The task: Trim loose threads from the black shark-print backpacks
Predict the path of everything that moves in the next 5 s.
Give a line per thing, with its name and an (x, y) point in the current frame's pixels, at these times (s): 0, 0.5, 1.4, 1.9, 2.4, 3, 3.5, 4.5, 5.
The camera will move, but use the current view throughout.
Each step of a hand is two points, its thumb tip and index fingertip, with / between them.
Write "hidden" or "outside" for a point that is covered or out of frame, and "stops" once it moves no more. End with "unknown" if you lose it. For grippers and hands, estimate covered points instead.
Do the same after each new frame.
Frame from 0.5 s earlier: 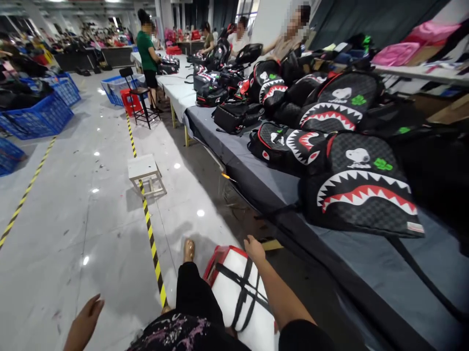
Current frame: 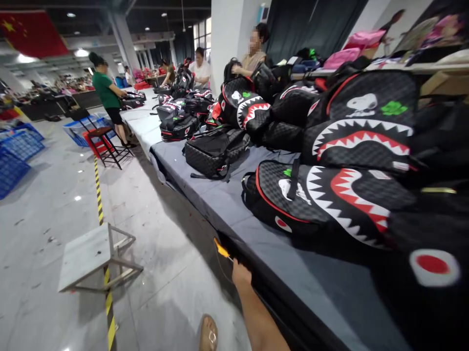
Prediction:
orange air blow gun with hose: (223, 251) (208, 275) hidden hidden hidden hidden hidden hidden hidden
black shark-print backpack with red lining: (429, 268) (429, 268) (429, 268) (398, 287) outside outside outside (426, 335) (440, 320)
right hand: (228, 263)/(232, 257) (224, 290)/(226, 282) unknown

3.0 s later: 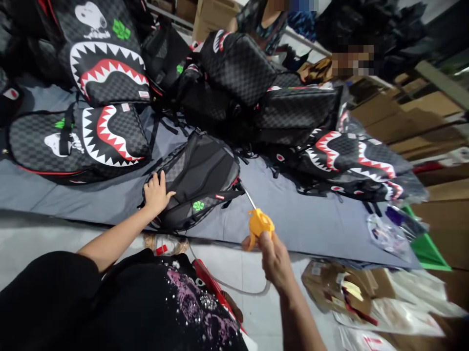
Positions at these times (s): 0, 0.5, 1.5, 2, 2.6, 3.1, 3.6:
orange air blow gun with hose: (260, 224) (212, 202) (288, 201) (305, 211) (245, 246) (232, 232) (236, 233)
black shark-print backpack with red lining: (196, 181) (195, 188) (188, 183) (190, 174) (198, 180) (200, 175) (205, 173)
left hand: (176, 190)/(166, 171) (151, 192)/(161, 210) (204, 209)/(203, 209) (228, 215)/(224, 202) (174, 191)/(180, 199) (174, 186)/(189, 196) (182, 184)/(199, 194)
right hand: (261, 228)/(248, 237) (215, 181)/(218, 186) (266, 198)/(271, 210) (274, 209)/(274, 217) (234, 249)/(233, 252) (226, 241)/(227, 243) (229, 239)/(231, 242)

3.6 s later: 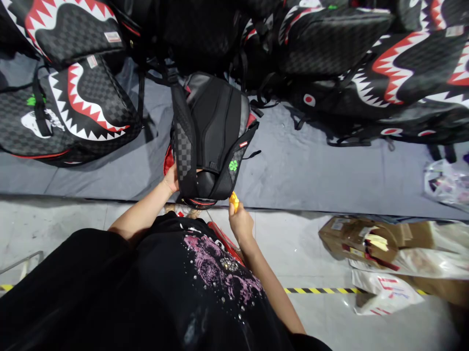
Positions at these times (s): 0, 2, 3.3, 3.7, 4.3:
orange air blow gun with hose: (234, 201) (228, 237) hidden (269, 196) (244, 191)
black shark-print backpack with red lining: (210, 138) (189, 146) (226, 166) (220, 152) (225, 157)
left hand: (175, 154)/(195, 163) (186, 193)/(198, 176) (253, 155)/(232, 160) (225, 133)/(216, 149) (249, 143)/(232, 156)
right hand: (232, 205)/(236, 208) (228, 236)/(223, 239) (237, 180)/(239, 183) (258, 199)/(264, 200) (244, 186)/(236, 199)

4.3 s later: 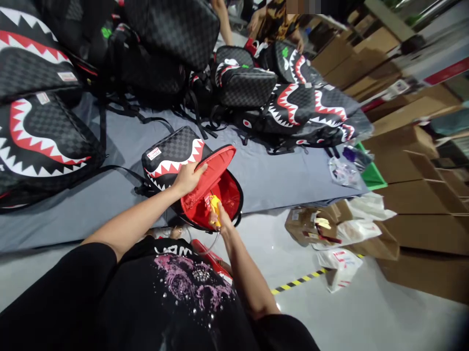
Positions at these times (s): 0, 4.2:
black shark-print backpack with red lining: (191, 177) (258, 159)
black shark-print backpack with red lining: (40, 146) (183, 194)
left hand: (208, 164)/(197, 176) (144, 165)/(135, 159)

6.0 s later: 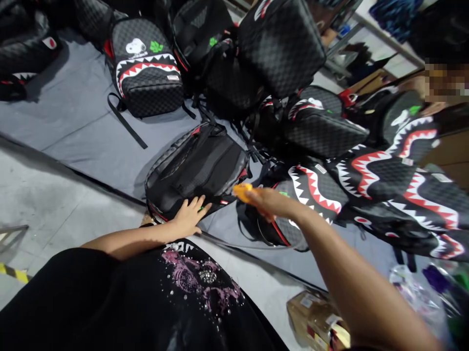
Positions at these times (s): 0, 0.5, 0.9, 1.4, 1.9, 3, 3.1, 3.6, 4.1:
orange air blow gun with hose: (244, 192) (251, 198) (247, 217) (210, 239) (210, 231) (189, 242) (188, 239) (194, 235) (189, 251)
black shark-print backpack with red lining: (196, 174) (198, 171) (200, 170) (205, 170) (208, 168) (212, 166) (212, 164) (215, 161) (212, 172)
left hand: (205, 223)/(211, 200) (191, 187)/(189, 192) (203, 201)/(202, 188) (165, 165)/(170, 173) (170, 161)/(176, 173) (178, 166)/(182, 177) (180, 175)/(181, 175) (205, 196)/(221, 180) unknown
right hand: (248, 186)/(252, 198) (259, 197)/(260, 208) (252, 218)/(252, 224) (207, 241)/(208, 243) (205, 233)/(207, 237) (187, 243)/(186, 247) (185, 242)/(185, 245) (192, 240)/(190, 240) (188, 255)/(187, 255)

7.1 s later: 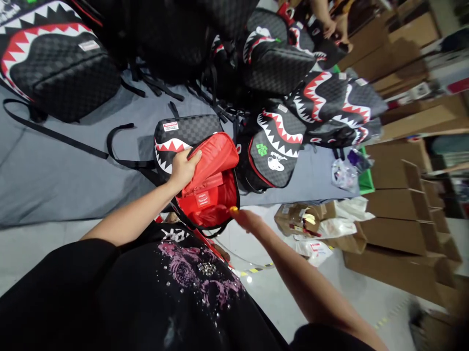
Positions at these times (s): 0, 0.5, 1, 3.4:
orange air blow gun with hose: (234, 211) (226, 220) (213, 205) (217, 207)
black shark-print backpack with red lining: (196, 171) (199, 174) (199, 170) (207, 174)
left hand: (203, 149)/(195, 161) (212, 157)/(199, 165) (218, 156)/(204, 162) (231, 165)/(232, 152)
right hand: (226, 211)/(232, 219) (220, 221)/(225, 228) (218, 196)/(207, 208) (215, 206)/(225, 211)

